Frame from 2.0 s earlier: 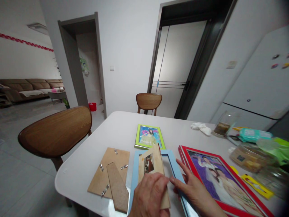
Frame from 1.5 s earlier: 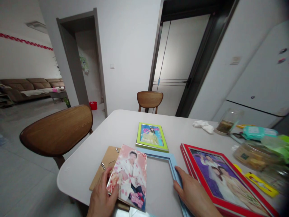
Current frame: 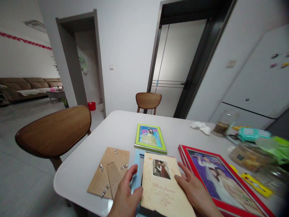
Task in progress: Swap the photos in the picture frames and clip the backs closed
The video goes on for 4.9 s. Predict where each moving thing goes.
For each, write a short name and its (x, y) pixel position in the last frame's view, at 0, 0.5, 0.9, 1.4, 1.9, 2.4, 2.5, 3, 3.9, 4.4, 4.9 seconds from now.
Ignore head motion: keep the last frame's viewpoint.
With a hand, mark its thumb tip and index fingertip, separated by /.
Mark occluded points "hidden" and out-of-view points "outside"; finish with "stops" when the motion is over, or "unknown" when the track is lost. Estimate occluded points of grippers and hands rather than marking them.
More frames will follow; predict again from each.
light blue picture frame: (139, 166) (139, 166) (139, 166) (139, 166) (139, 166) (139, 166) (139, 166) (139, 166) (154, 180) stops
brown backing board with stand: (110, 173) (110, 173) (110, 173) (110, 173) (110, 173) (109, 171) (108, 172) (143, 177) (156, 178) (155, 177) (155, 175)
pink portrait photo with cream insert sheet: (163, 184) (160, 187) (158, 185) (156, 181) (155, 181) (156, 183) (156, 183) (156, 183) hidden hidden hidden
left hand: (142, 189)/(137, 167) outside/(146, 184) outside/(148, 187) (148, 205)/(151, 194) (147, 214)/(148, 194) (104, 208)/(106, 180) (103, 213)/(105, 180) outside/(141, 177) outside/(147, 195) outside/(147, 193) outside/(144, 208)
right hand: (172, 172)/(175, 161) (170, 174)/(169, 163) (168, 171)/(167, 162) (164, 181)/(165, 168) (161, 184)/(160, 172) (114, 198)/(113, 179) (117, 196)/(112, 174) (169, 200)/(162, 189) (170, 185)/(165, 173) (170, 183)/(167, 175) (159, 204)/(153, 207)

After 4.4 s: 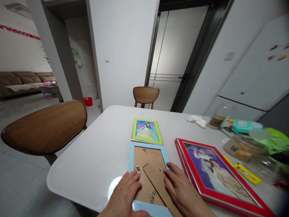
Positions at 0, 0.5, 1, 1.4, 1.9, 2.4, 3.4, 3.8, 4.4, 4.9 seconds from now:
light blue picture frame: (150, 175) (150, 175) (150, 174) (150, 173) (151, 173) (151, 174) (164, 168) (181, 164) (216, 168) (214, 168)
brown backing board with stand: (150, 174) (150, 173) (150, 173) (149, 172) (150, 173) (151, 174) (168, 171) hidden hidden hidden
pink portrait photo with cream insert sheet: hidden hidden hidden hidden hidden hidden hidden (182, 164) (216, 168) (214, 168)
left hand: outside/(143, 187) outside/(140, 202) outside/(140, 203) outside/(140, 204) outside/(139, 203) outside/(139, 203) (152, 207)/(147, 198) (206, 202)/(184, 167) (205, 191)/(196, 170) (154, 153)/(150, 146)
right hand: (166, 176)/(163, 169) (155, 197)/(149, 200) (149, 182)/(142, 179) (138, 175)/(135, 173) (146, 154)/(146, 156) (145, 148)/(148, 150) (176, 166)/(166, 164) (209, 164)/(194, 156) (234, 166)/(233, 167) (178, 165)/(175, 153)

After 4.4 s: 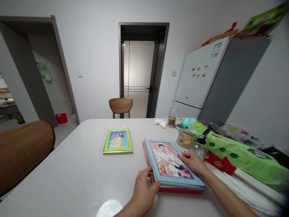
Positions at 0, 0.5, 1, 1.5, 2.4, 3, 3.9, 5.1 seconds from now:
lime green picture frame: (118, 141) (117, 146) (113, 186) (110, 183) (113, 177) stops
blue photo of woman in gown with cream insert sheet: (118, 140) (117, 145) (114, 184) (110, 180) hidden hidden hidden hidden
left hand: (157, 184)/(152, 167) (121, 162)/(119, 156) unknown
right hand: (178, 156)/(178, 157) (135, 168)/(135, 157) (128, 188)/(131, 172) (138, 173)/(137, 165) (116, 189)/(109, 187) (111, 191)/(109, 193) (125, 165)/(124, 162) (112, 158)/(112, 157)

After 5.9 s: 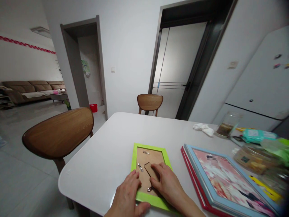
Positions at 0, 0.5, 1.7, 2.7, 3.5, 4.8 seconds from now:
lime green picture frame: (152, 175) (154, 181) (157, 175) stops
smaller brown backing board with stand: (152, 173) (153, 166) (114, 163) stops
blue photo of woman in gown with cream insert sheet: hidden hidden (157, 171) (131, 160) (134, 167) (159, 171)
left hand: (145, 204)/(143, 188) (138, 170)/(135, 160) (162, 193)/(157, 168) (123, 169)/(119, 151) (120, 179)/(122, 161) (142, 170)/(136, 156)
right hand: (154, 177)/(151, 167) (156, 172)/(152, 162) (170, 167)/(176, 153) (174, 172)/(175, 158) (161, 171)/(159, 161) (172, 167)/(168, 156)

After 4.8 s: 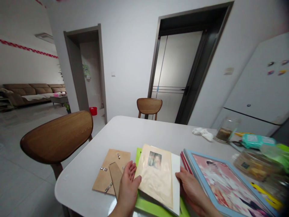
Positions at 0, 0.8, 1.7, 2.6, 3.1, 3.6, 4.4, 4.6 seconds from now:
lime green picture frame: (156, 190) (156, 190) (156, 190) (156, 190) (156, 190) (156, 190) (153, 175) (154, 174)
smaller brown backing board with stand: (113, 172) (113, 172) (113, 172) (113, 171) (147, 170) (158, 177) (153, 176) (153, 175)
left hand: (141, 176)/(135, 162) (149, 193)/(153, 180) (150, 199)/(150, 178) (108, 190)/(111, 171) (140, 197)/(142, 163) (157, 204)/(156, 184) (147, 212)/(143, 198) (146, 212)/(143, 199)
right hand: (171, 173)/(167, 161) (169, 168)/(162, 162) (165, 192)/(162, 177) (125, 189)/(120, 171) (164, 185)/(160, 171) (175, 193)/(169, 186) (166, 183)/(162, 179) (166, 174)/(163, 177)

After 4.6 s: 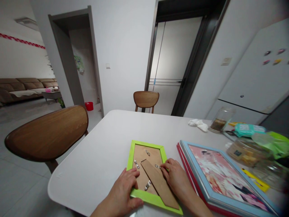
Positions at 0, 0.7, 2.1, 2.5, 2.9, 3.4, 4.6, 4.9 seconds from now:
lime green picture frame: (149, 172) (150, 172) (146, 174) (145, 173) (144, 169) (143, 167) (224, 167) (264, 172)
smaller brown backing board with stand: (149, 171) (149, 170) (150, 172) (148, 171) (148, 171) (148, 170) (169, 145) hidden
left hand: (142, 205)/(139, 192) (143, 203)/(139, 193) (141, 206)/(139, 195) (141, 209)/(138, 195) (147, 209)/(138, 194) (148, 209)/(138, 193) (175, 191)/(164, 172) (230, 183)/(191, 147)
right hand: (162, 166)/(159, 170) (165, 168)/(159, 169) (136, 166)/(137, 172) (147, 154)/(146, 156) (151, 149)/(150, 150) (146, 148)/(145, 150) (176, 164)/(163, 165) (238, 162)/(220, 157)

